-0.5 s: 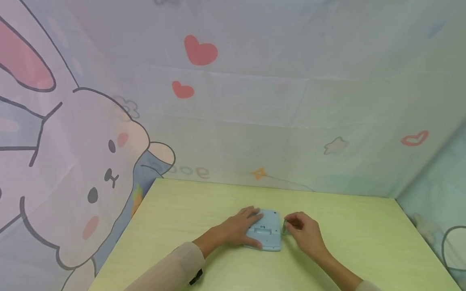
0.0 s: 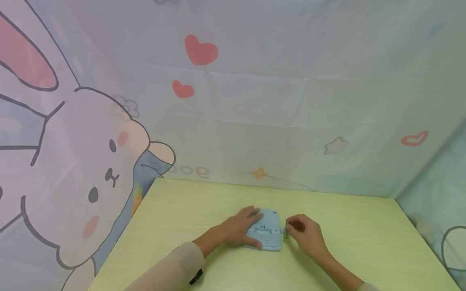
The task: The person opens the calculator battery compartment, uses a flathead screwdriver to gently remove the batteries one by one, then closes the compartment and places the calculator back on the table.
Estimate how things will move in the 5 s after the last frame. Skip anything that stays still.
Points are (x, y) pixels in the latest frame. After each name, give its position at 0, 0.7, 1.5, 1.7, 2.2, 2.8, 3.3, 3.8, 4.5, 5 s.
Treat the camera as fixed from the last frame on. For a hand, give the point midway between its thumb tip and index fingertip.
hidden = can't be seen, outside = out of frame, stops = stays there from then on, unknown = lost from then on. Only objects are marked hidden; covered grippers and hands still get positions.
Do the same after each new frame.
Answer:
green battery: (287, 231) (288, 237) (289, 242) (290, 245) (289, 247) (289, 248) (289, 247) (290, 248) (291, 244) (291, 244)
right hand: (282, 219) (283, 224) (283, 229) (283, 229) (282, 231) (282, 231) (282, 231) (283, 231) (283, 228) (284, 225)

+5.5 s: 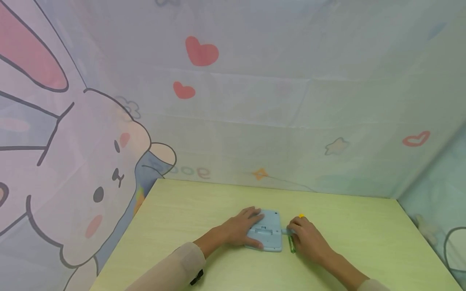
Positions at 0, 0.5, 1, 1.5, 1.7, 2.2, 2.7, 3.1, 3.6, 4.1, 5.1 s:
light blue battery cover: (287, 230) (287, 231) (287, 230) (288, 230) (288, 229) (288, 227) (287, 227) (285, 228) (280, 227) (273, 228) (266, 229)
right hand: (285, 227) (285, 227) (283, 225) (282, 226) (282, 226) (284, 223) (283, 223) (281, 224) (276, 224) (271, 225) (263, 226)

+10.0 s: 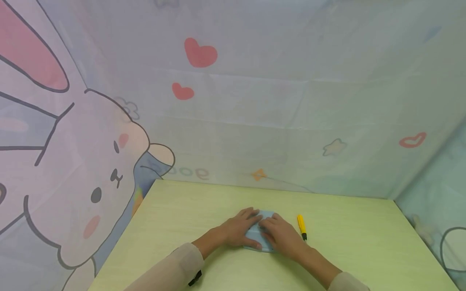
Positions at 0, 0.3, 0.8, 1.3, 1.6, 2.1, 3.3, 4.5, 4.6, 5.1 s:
right hand: (257, 225) (258, 227) (257, 227) (257, 227) (257, 227) (259, 227) (271, 222) stops

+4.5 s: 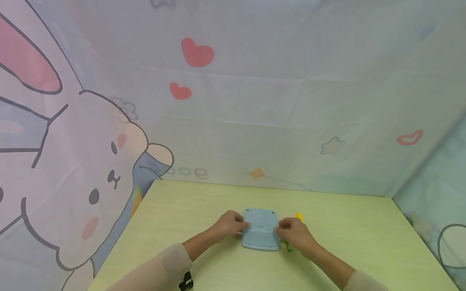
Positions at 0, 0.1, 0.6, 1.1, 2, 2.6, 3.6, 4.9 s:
light blue calculator: (261, 230) (260, 230) (260, 230) (259, 228) (262, 220) (262, 219) (260, 213) (261, 203)
left hand: (244, 219) (244, 219) (245, 220) (245, 220) (247, 214) (250, 214) (254, 207) (244, 193)
right hand: (272, 222) (271, 223) (269, 223) (270, 220) (274, 213) (272, 212) (266, 207) (273, 203)

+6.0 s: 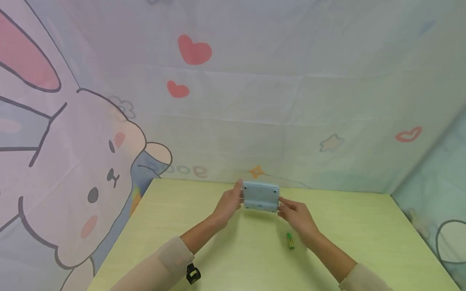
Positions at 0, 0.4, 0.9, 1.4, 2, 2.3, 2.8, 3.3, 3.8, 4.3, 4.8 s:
light blue calculator: (261, 197) (262, 201) (262, 204) (261, 209) (260, 216) (260, 218) (259, 222) stops
left hand: (241, 183) (242, 187) (243, 197) (243, 198) (243, 205) unknown
right hand: (275, 198) (276, 199) (276, 203) (275, 207) (273, 213) (273, 216) (270, 221) (267, 221) stops

